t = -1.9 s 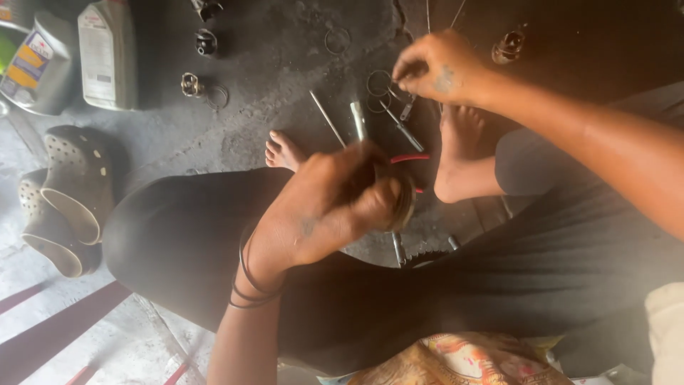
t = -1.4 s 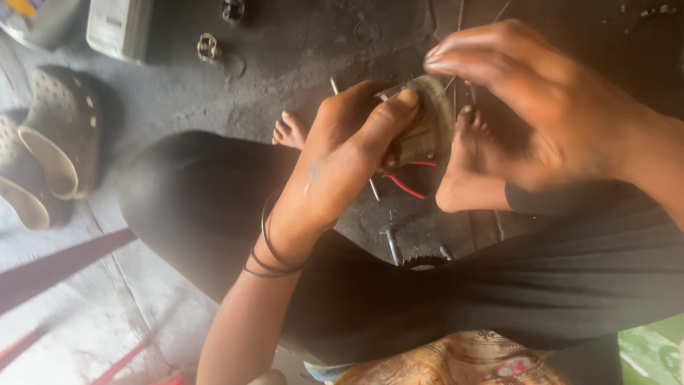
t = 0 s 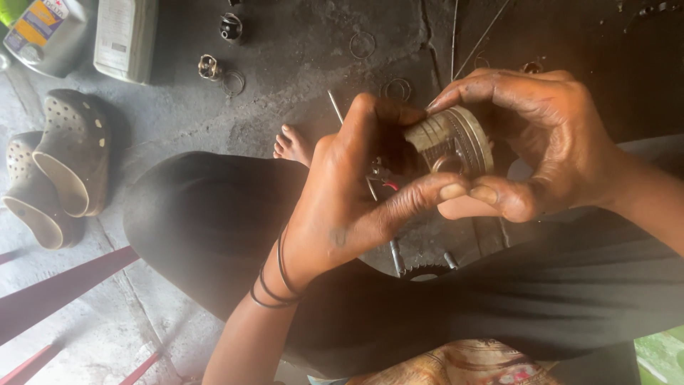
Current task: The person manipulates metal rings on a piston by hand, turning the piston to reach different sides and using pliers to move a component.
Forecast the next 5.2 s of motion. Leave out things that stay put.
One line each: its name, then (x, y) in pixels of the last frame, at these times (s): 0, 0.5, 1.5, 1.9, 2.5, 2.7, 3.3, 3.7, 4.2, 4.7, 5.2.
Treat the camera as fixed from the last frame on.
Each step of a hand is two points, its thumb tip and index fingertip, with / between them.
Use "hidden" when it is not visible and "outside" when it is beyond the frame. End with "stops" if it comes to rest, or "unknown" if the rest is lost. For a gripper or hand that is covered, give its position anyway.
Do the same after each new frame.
brass-tinted metal piston: (451, 147) (457, 152) (464, 150) (468, 137) (452, 121) (441, 114) (361, 55) (337, 45) (334, 85) (333, 96) (343, 96)
corrugated oil ring: (464, 139) (470, 148) (463, 135) (471, 122) (455, 110) (454, 105) (480, 86) hidden hidden hidden hidden
left hand: (454, 189)/(411, 122) (455, 214)/(420, 131) (431, 189)/(447, 154) (440, 190)/(455, 183) (411, 152)/(437, 106) (413, 145)/(420, 94) (357, 97)/(331, 66) (362, 81)/(305, 39) (261, 96)/(216, 72) (338, 104)/(331, 91) (348, 105)/(336, 93)
right hand: (472, 198)/(444, 110) (487, 202)/(443, 125) (483, 163)/(441, 134) (494, 157)/(446, 114) (504, 98)/(437, 95) (484, 101)/(447, 97) (483, 107)/(470, 101) (421, 85)/(423, 82) (435, 84)/(438, 79) (423, 103)/(435, 84) (424, 112)/(425, 101)

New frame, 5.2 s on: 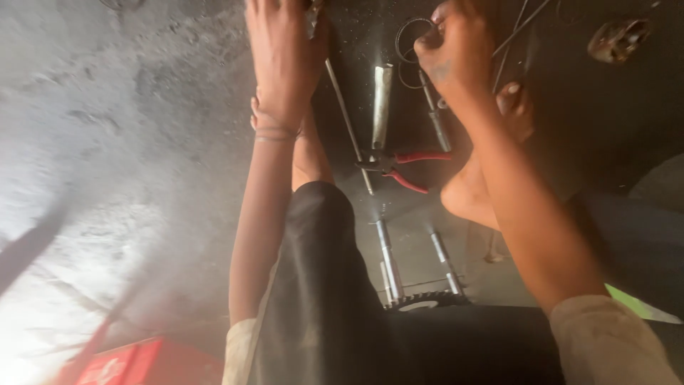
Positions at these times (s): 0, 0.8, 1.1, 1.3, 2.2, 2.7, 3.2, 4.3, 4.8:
brass-tinted metal piston: (313, 16) (302, 3) outside stops
bunch of thin piston rings: (417, 43) (421, 68) (422, 68) (415, 61) (390, 25) outside outside (298, 9) (298, 9)
left hand: (316, 20)/outside (314, 85)/(304, 74) (318, 83)/(309, 73) (316, 74)/(305, 65) (321, 79)/(294, 64) (326, 83)/(312, 69) (325, 81)/(313, 67) (322, 79)/(309, 65) (337, 53)/(267, 3)
right hand: (432, 34)/(439, 17) (436, 61)/(445, 54) (438, 60)/(445, 53) (436, 58)/(443, 51) (422, 10)/outside outside outside outside (459, 87)/(470, 61)

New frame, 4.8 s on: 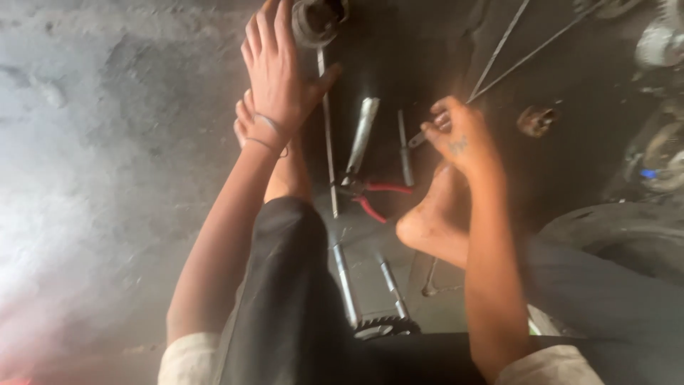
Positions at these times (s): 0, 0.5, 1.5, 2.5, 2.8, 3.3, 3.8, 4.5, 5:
brass-tinted metal piston: (324, 14) (327, 17) hidden hidden hidden hidden hidden (471, 16) (471, 16)
bunch of thin piston rings: (313, 24) (315, 27) hidden hidden hidden hidden hidden (480, 45) (480, 45)
dark grey metal piston: hidden hidden hidden outside (391, 35) (307, 61) (305, 55) (356, 149) hidden
left hand: (332, 69)/(283, 1) (331, 57)/outside unknown
right hand: (424, 127)/(435, 108) (411, 124)/(423, 103) (467, 61)/(480, 43) outside (395, 38)/(398, 18) (387, 46)/(384, 29) (371, 84)/(374, 64) (422, 198)/(437, 140) unknown

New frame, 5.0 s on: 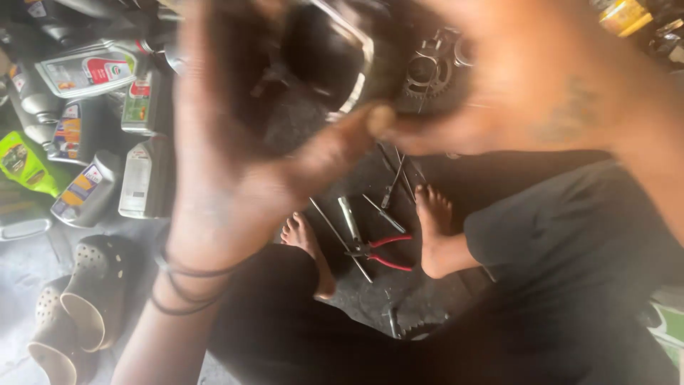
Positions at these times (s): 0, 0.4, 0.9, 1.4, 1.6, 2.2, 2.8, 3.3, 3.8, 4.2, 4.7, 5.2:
dark grey metal piston: (337, 53) (400, 108) (405, 141) (391, 134) (396, 144) (394, 135) (396, 145) (411, 144) (430, 116) (432, 156) (425, 161) (419, 152)
left hand: (364, 130)/(294, 30) (401, 134)/(395, 69) (390, 146)/(416, 131) (370, 97)/(405, 145) (393, 113)/(403, 159) (390, 114)/(393, 151) (388, 105)/(384, 169) (406, 120)/(397, 164) (406, 99)/(417, 81) (425, 151)/(432, 140) (419, 155)/(435, 157) (406, 138)/(416, 138)

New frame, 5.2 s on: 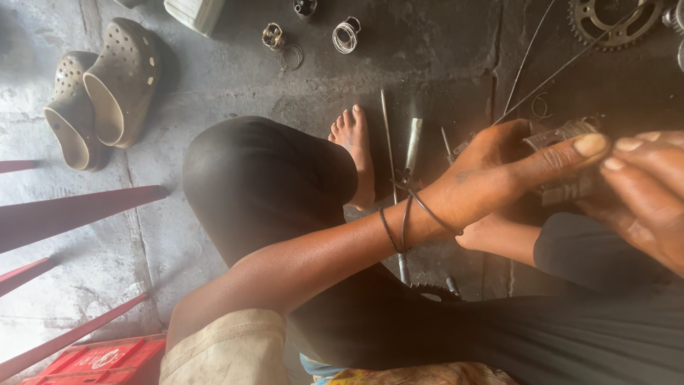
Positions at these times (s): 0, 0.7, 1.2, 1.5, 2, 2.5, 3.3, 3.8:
dark grey metal piston: (566, 163) (578, 158) (574, 158) (581, 159) (570, 160) (568, 145) (576, 138) (602, 133)
left hand: (578, 146)/(562, 143) (603, 117)/(588, 151) (587, 111)/(566, 153) (595, 119)/(583, 142) (585, 114)/(603, 125) (562, 94)/(601, 116) (593, 189)/(601, 83) (602, 195)/(608, 52)
right hand: (583, 197)/(611, 168) (607, 192)/(614, 196) (572, 207)/(599, 204) (571, 210)/(622, 204) (601, 204)/(626, 202) (598, 199)/(663, 185) (589, 167)/outside (622, 178)/outside

